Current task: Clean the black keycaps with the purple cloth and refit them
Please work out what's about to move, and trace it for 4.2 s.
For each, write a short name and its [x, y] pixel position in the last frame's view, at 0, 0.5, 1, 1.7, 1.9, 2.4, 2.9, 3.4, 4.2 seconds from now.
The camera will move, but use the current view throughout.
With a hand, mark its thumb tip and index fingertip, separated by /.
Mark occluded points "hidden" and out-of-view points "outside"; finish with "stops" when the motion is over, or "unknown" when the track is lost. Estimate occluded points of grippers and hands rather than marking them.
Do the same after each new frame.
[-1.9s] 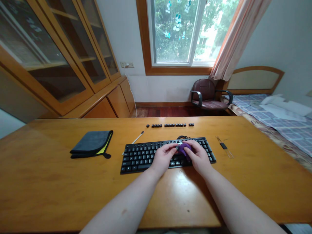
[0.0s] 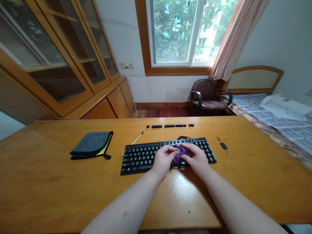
purple cloth: [180, 154] [182, 155] [181, 153] [180, 154] [180, 155] [182, 156] [184, 156] [183, 154] [182, 160]
right hand: [181, 155]/[179, 146] [184, 153]/[181, 150] [182, 153]/[182, 147] [181, 155]/[178, 147] [181, 155]/[179, 148] [182, 154]/[180, 149] [184, 152]/[182, 151] [185, 150]/[182, 148] [180, 154]/[180, 153]

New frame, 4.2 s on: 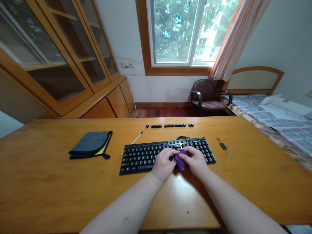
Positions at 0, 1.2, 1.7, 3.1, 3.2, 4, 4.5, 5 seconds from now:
purple cloth: [181, 161] [185, 154] hidden [204, 141] [204, 143] hidden hidden hidden
black keycap: hidden [175, 149] [179, 150] [197, 132] [196, 134] [190, 140] stops
left hand: [177, 157]/[180, 154] [175, 152]/[175, 147] [178, 154]/[179, 146] unknown
right hand: [180, 154]/[180, 154] [187, 147]/[185, 146] [183, 153]/[178, 150] [199, 133]/[198, 130] [198, 136]/[197, 133] [193, 141]/[189, 139] stops

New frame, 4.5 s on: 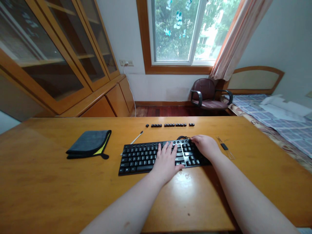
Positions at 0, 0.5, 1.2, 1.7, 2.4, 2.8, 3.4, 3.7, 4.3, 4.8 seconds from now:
purple cloth: hidden hidden hidden hidden hidden hidden hidden [189, 149] [186, 152] [178, 149]
black keycap: [194, 124] [194, 124] [194, 124] [194, 124] [194, 125] [177, 149] [176, 149] [176, 149] [180, 152] [178, 150]
right hand: [193, 140]/[190, 141] [193, 140]/[189, 141] [195, 141]/[189, 140] [197, 139]/[192, 137] [195, 127]/[194, 125] [181, 151]/[178, 145] [180, 154]/[174, 150] [186, 152]/[185, 143] [188, 150]/[187, 143] [182, 149]/[176, 144]

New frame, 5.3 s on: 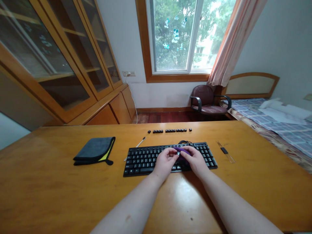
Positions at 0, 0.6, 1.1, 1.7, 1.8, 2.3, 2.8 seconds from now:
purple cloth: [183, 151] [177, 161] [177, 160] [181, 158] stops
right hand: [183, 151]/[180, 150] [179, 159]/[178, 152] [179, 157]/[178, 151] [181, 153]/[180, 153] stops

